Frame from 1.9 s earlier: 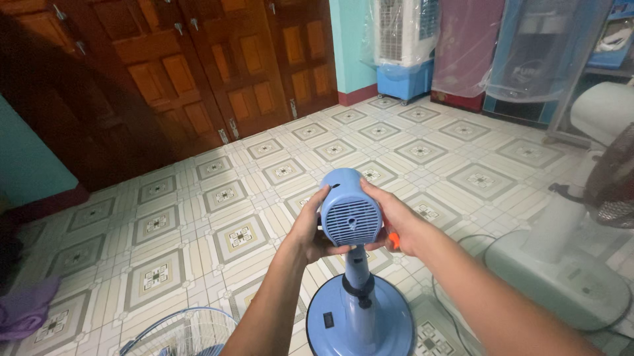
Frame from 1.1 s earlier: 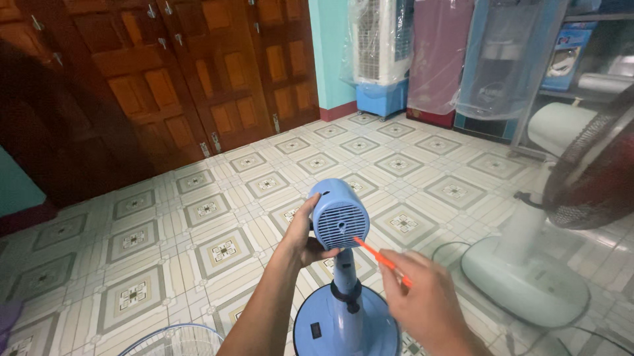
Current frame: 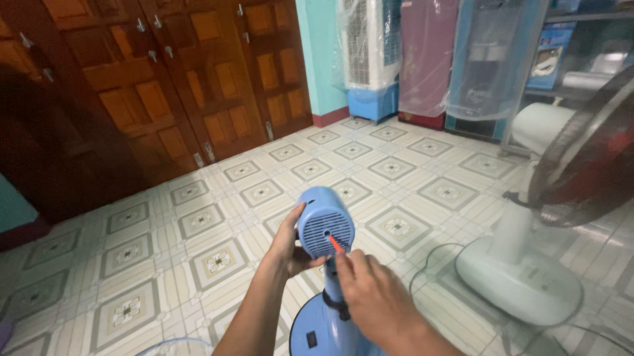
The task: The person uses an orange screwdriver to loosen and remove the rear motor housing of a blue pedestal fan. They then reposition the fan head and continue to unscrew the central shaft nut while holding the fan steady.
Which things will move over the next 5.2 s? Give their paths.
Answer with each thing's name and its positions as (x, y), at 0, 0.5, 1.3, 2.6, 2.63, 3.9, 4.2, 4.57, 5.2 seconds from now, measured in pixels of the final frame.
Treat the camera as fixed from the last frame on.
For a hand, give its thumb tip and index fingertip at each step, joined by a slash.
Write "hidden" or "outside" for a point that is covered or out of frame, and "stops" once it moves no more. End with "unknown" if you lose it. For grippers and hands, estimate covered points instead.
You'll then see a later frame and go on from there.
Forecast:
blue pedestal fan: (333, 284) (321, 270) (332, 289) stops
right hand: (353, 285)/(343, 255) (326, 277)/(335, 246) (333, 281)/(348, 277) (343, 277)/(360, 272) (342, 278)/(360, 268) (336, 276)/(353, 262) (342, 257)/(359, 257) (348, 284)/(351, 271) (338, 268)/(347, 265)

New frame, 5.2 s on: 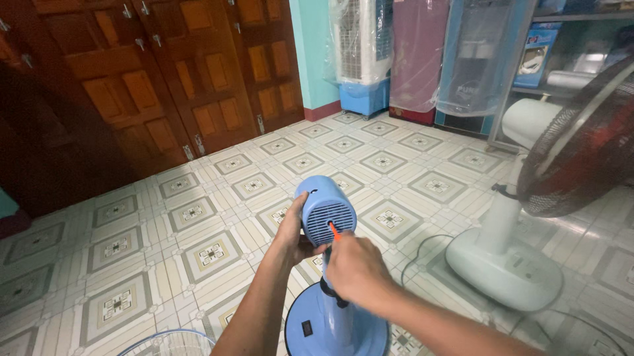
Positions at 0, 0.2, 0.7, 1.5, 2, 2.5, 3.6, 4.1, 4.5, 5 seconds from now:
orange screwdriver: (336, 233) (337, 232) (330, 227) (367, 235) (351, 255) hidden (345, 231) (337, 250) (344, 254) (363, 307)
blue pedestal fan: (329, 277) (330, 277) (328, 277) (333, 277) (330, 272) (322, 264) (325, 269) (320, 268) (329, 273) (338, 280)
left hand: (303, 193)/(321, 210) (302, 192)/(321, 209) (300, 193)/(318, 203) (276, 199)/(306, 225) (316, 240)/(326, 245) (335, 251)/(330, 242) (309, 259)/(298, 256) (328, 251)/(311, 258) (335, 258)/(318, 261) (302, 315)/(259, 298)
right hand: (336, 251)/(344, 248) (338, 238)/(337, 252) (335, 238)/(329, 245) (349, 245)/(356, 239) (325, 260)/(344, 249) (321, 257)/(329, 254) (329, 237)/(327, 237) (326, 240)/(322, 242) (335, 242)/(332, 246) (354, 290)/(341, 302)

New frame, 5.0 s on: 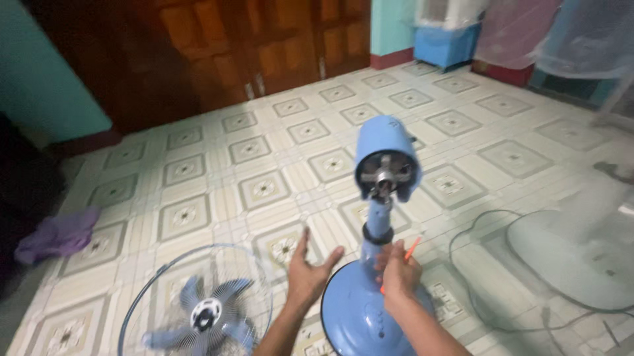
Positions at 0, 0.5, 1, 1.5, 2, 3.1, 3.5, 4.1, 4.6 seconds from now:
orange screwdriver: (404, 260) (328, 274) (290, 296) (288, 319) (303, 333) (288, 334) (292, 286) (419, 259) (449, 219)
round blue slotted motor cover plate: hidden outside outside outside outside outside (277, 301) (366, 257) (387, 213)
left hand: (342, 253)/(302, 230) (224, 319)/(198, 315) outside outside unknown
right hand: (397, 242)/(381, 251) (316, 273)/(313, 280) (279, 297)/(286, 308) (280, 319)/(285, 326) (274, 340)/(281, 344) (280, 338)/(283, 339) (288, 289)/(292, 273) (401, 254)/(400, 231) (416, 215)/(422, 193)

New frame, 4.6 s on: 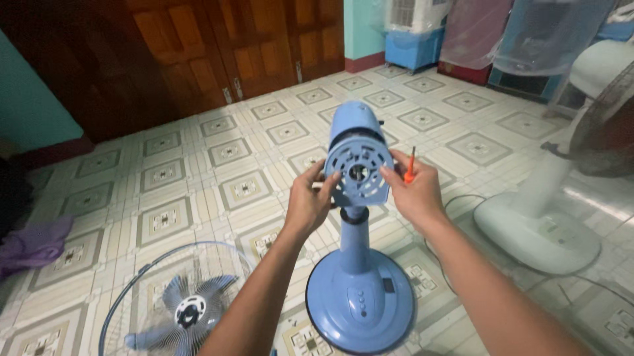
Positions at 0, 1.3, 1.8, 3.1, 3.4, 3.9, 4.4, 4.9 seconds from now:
orange screwdriver: (409, 171) (405, 150) (396, 134) (392, 165) (398, 160) (393, 138) (394, 137) (394, 142)
blue pedestal fan: (355, 220) (355, 220) (355, 220) (355, 220) (355, 220) (355, 207) stops
round blue slotted motor cover plate: (359, 172) (361, 154) (358, 150) (357, 157) stops
left hand: (338, 175)/(329, 160) (344, 151)/(334, 134) (343, 144)/(334, 125) (348, 166)/(329, 136) (349, 166)/(323, 129) (349, 172)/(340, 111) (346, 155)/(335, 109) (347, 153)/(335, 114)
right hand: (381, 170)/(386, 152) (380, 145)/(388, 129) (373, 147)/(380, 120) (373, 168)/(375, 180) (376, 167)/(381, 157) (373, 163)/(374, 120) (373, 137)/(376, 120) (371, 154)/(376, 121)

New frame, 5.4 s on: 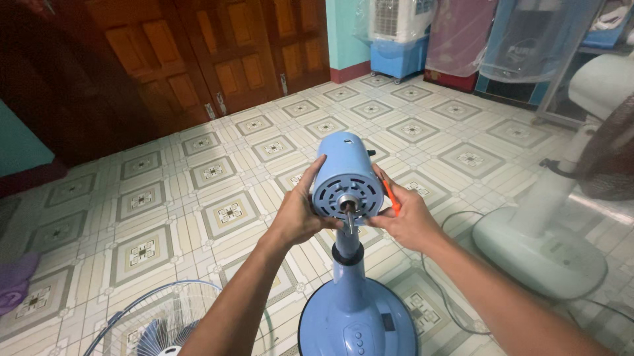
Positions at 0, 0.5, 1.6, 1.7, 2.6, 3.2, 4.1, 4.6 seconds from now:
orange screwdriver: (392, 198) (405, 233) (328, 350) outside outside (323, 346) (380, 318) (385, 299)
small metal screws: hidden outside outside hidden hidden (291, 327) (316, 313) (328, 272)
left hand: (343, 229)/(324, 154) (336, 286)/(300, 203) outside outside outside/(288, 347) (283, 327)/(288, 322) (310, 281)/(329, 294) (319, 243)/(331, 254)
right hand: (370, 221)/(374, 166) (387, 236)/(400, 199) (339, 351)/(323, 328) outside/(317, 337) outside/(315, 350) (333, 353)/(334, 342) (390, 344)/(388, 311) (387, 320)/(380, 285)

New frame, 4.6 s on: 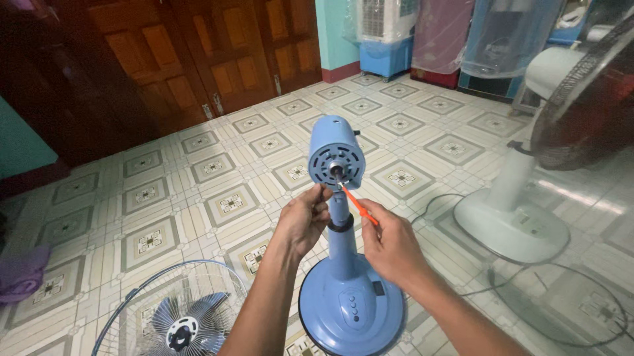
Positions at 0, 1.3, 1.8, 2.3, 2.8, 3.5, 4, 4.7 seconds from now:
orange screwdriver: (362, 210) (372, 209) (363, 205) (363, 189) (365, 184) (365, 184) (359, 189) (359, 172)
round blue slotted motor cover plate: (336, 168) (336, 168) (336, 168) (336, 168) (336, 168) (336, 168) (347, 160) (346, 160)
small metal screws: (323, 190) (339, 183) (341, 167) (346, 161) (346, 156) (343, 158) hidden hidden
left hand: (317, 186)/(326, 193) (337, 172)/(332, 192) (339, 162)/(334, 183) (344, 162)/(345, 165) (343, 156)/(343, 160) (339, 156)/(331, 156) (343, 157)/(329, 140) (343, 155)/(328, 138)
right hand: (362, 221)/(359, 203) (362, 202)/(348, 184) (353, 191)/(344, 169) (355, 176)/(348, 159) (355, 171)/(346, 159) (352, 167)/(344, 160) (348, 172)/(346, 176) (356, 178)/(359, 160)

